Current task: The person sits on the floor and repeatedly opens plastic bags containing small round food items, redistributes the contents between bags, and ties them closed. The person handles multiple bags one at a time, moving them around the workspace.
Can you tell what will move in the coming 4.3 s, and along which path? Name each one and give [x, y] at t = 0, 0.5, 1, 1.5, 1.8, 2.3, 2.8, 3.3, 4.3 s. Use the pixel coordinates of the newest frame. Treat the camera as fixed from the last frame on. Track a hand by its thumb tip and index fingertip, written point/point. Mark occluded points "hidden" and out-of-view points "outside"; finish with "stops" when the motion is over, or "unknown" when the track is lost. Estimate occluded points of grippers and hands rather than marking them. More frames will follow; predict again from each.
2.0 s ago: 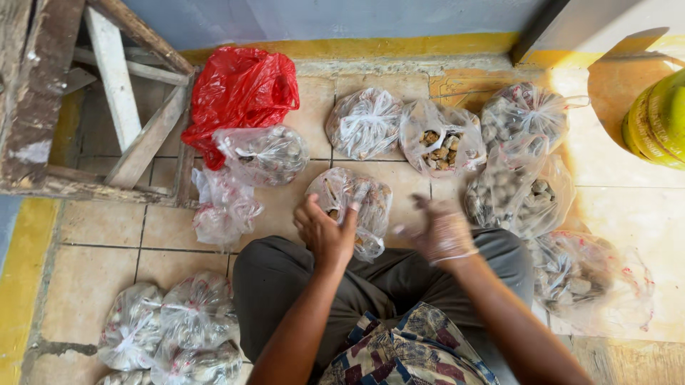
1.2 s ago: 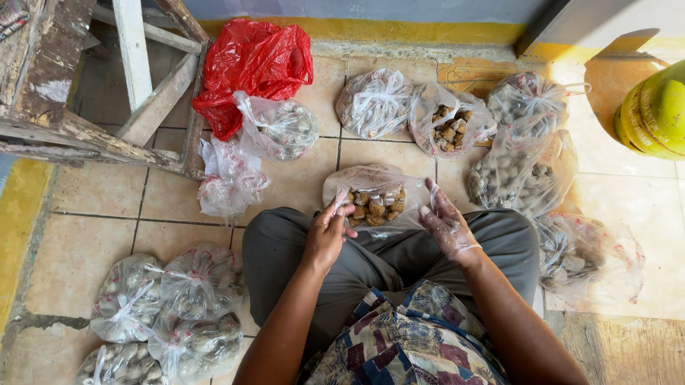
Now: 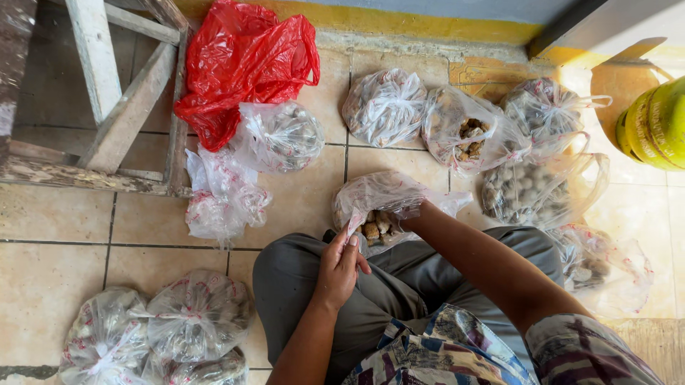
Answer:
left hand: [355, 238]/[360, 217] [352, 237]/[359, 220] [358, 232]/[361, 209] [354, 225]/[358, 201] [346, 223]/[347, 197] [345, 225]/[346, 199] [358, 239]/[359, 213] [352, 237]/[351, 214] [346, 234]/[347, 211]
right hand: [375, 209]/[370, 203] [366, 230]/[361, 220] [389, 195]/[385, 191] [379, 192]/[381, 191] [391, 206]/[386, 203] [376, 212]/[373, 204] [367, 201]/[366, 192] [347, 214]/[344, 207] [347, 208]/[344, 202]

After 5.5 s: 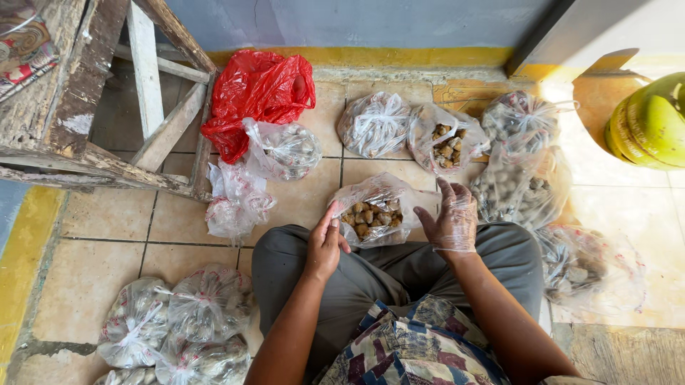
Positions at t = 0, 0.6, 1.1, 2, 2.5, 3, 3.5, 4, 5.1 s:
clear plastic bag of brown food pieces: [374, 213] [410, 209] [406, 219] [381, 204] [376, 200] [391, 209] [383, 200] [390, 205] [401, 211]
left hand: [335, 222]/[336, 203] [382, 181]/[391, 160] [432, 200]/[433, 194] [400, 224]/[398, 210] [408, 203]/[408, 200] [389, 231]/[391, 183] [393, 205]/[398, 196] [390, 220]/[393, 197] [411, 202]/[409, 221]
right hand: [419, 212]/[437, 185] [445, 131]/[442, 122] [416, 169]/[403, 164] [402, 236]/[398, 232] [397, 229]/[396, 220] [400, 211]/[391, 204] [405, 205]/[397, 195] [395, 210]/[394, 196] [408, 224]/[401, 216]

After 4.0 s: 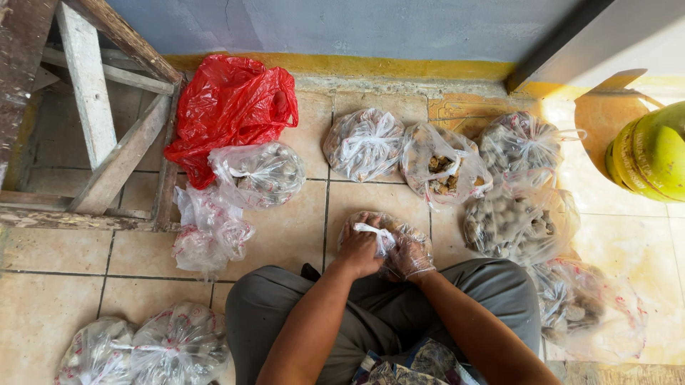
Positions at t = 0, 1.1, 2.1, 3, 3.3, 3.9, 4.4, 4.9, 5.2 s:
clear plastic bag of brown food pieces: [380, 240] [393, 255] [395, 244] [386, 243] [393, 246] [390, 256] [389, 242] outside outside
left hand: [380, 258]/[383, 230] [405, 249]/[403, 271] [398, 257]/[389, 233] [383, 257]/[386, 236] [386, 260]/[392, 237] [392, 277]/[396, 267] [372, 244]/[368, 233] [70, 375]/[71, 362] outside
right hand: [386, 245]/[385, 228] [401, 270]/[394, 260] [399, 260]/[394, 256] [416, 248]/[415, 249] [421, 259]/[419, 255] [561, 241]/[525, 230] [553, 231]/[511, 226] [534, 225]/[496, 220] [559, 231]/[516, 223]

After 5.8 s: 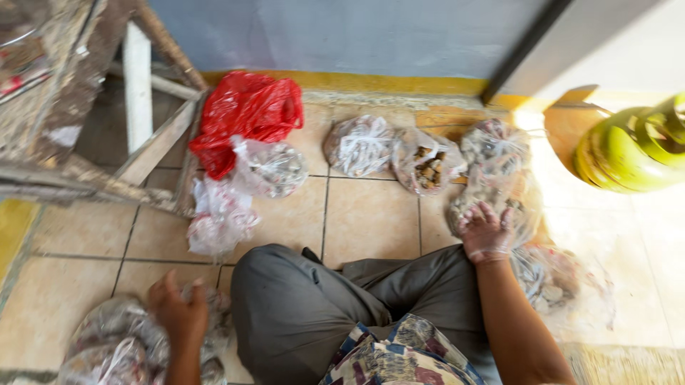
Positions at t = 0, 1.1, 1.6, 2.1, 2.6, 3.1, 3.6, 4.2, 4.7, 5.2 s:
clear plastic bag of brown food pieces: [426, 163] [426, 163] [426, 163] [426, 163] [426, 163] [422, 162] [407, 201] [394, 224] [388, 218] [394, 217]
left hand: [202, 278]/[174, 267] [313, 245]/[303, 242] [284, 246]/[278, 239] [278, 238]/[273, 239] [277, 238]/[272, 240] [275, 241]/[271, 245] [287, 241]/[277, 231] [381, 269]/[385, 259] [385, 268]/[385, 262] [384, 267]/[385, 256]
right hand: [514, 206]/[481, 201] [394, 242]/[396, 235] [394, 239]/[396, 236] [395, 237]/[397, 235] [394, 236]/[397, 232] [422, 140]/[422, 141] [390, 210]/[384, 205] [388, 277]/[381, 265] [414, 269]/[419, 239] [428, 251]/[433, 234]

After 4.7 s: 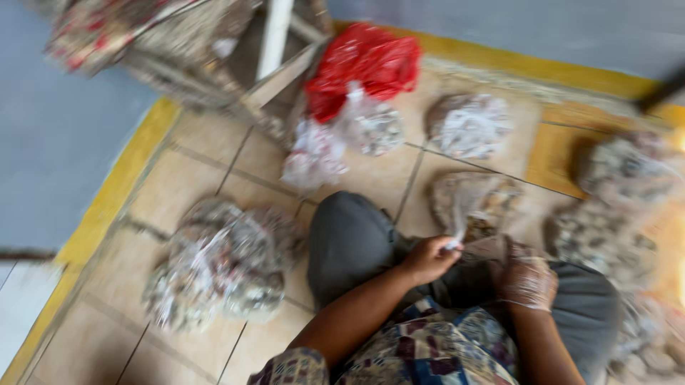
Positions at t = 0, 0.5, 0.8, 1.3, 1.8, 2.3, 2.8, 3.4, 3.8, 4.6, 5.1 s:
clear plastic bag of brown food pieces: [476, 206] [482, 208] [483, 212] [469, 224] [447, 232] [456, 213] [460, 221] [431, 207] [431, 210] [464, 227] [469, 223]
left hand: [461, 253]/[462, 247] [459, 252]/[463, 242] [450, 231]/[454, 229] [437, 204]/[432, 183] [433, 209]/[430, 188] [442, 210]/[446, 198] [483, 225]/[493, 206] [445, 202]/[445, 198] [447, 202]/[452, 197] [425, 204]/[434, 205] [429, 222]/[429, 187]
right hand: [492, 265]/[508, 237] [514, 252]/[525, 237] [538, 234]/[540, 238] [543, 230]/[548, 204] [499, 242]/[507, 222] [497, 207]/[499, 204] [469, 167]/[472, 164] [472, 225]/[468, 218] [471, 226]/[470, 215] [524, 240]/[535, 214] [448, 220]/[445, 214]

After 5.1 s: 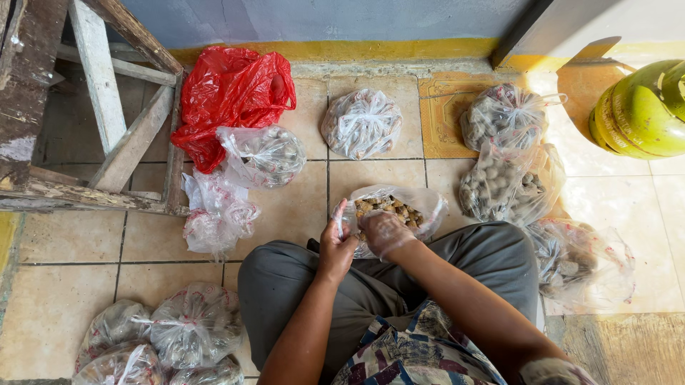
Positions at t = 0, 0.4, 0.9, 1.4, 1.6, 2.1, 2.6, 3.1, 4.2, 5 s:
clear plastic bag of brown food pieces: [392, 216] [385, 220] [386, 222] [388, 217] [384, 218] [387, 215] [390, 222] [407, 221] [371, 224] [368, 216]
left hand: [356, 237]/[342, 201] [357, 236]/[339, 200] [352, 242]/[337, 201] [350, 241]/[333, 200] [353, 238]/[337, 197] [352, 239]/[338, 198] [365, 239]/[355, 207] [383, 226]/[382, 226] [377, 204]/[380, 197] [365, 239]/[366, 205]
right hand: [372, 228]/[368, 221] [383, 241]/[375, 220] [384, 248]/[391, 245] [370, 238]/[367, 231] [384, 233]/[381, 227] [378, 232]/[376, 226] [426, 224]/[430, 205] [431, 175]/[432, 182] [391, 235]/[389, 226] [382, 233]/[381, 200]

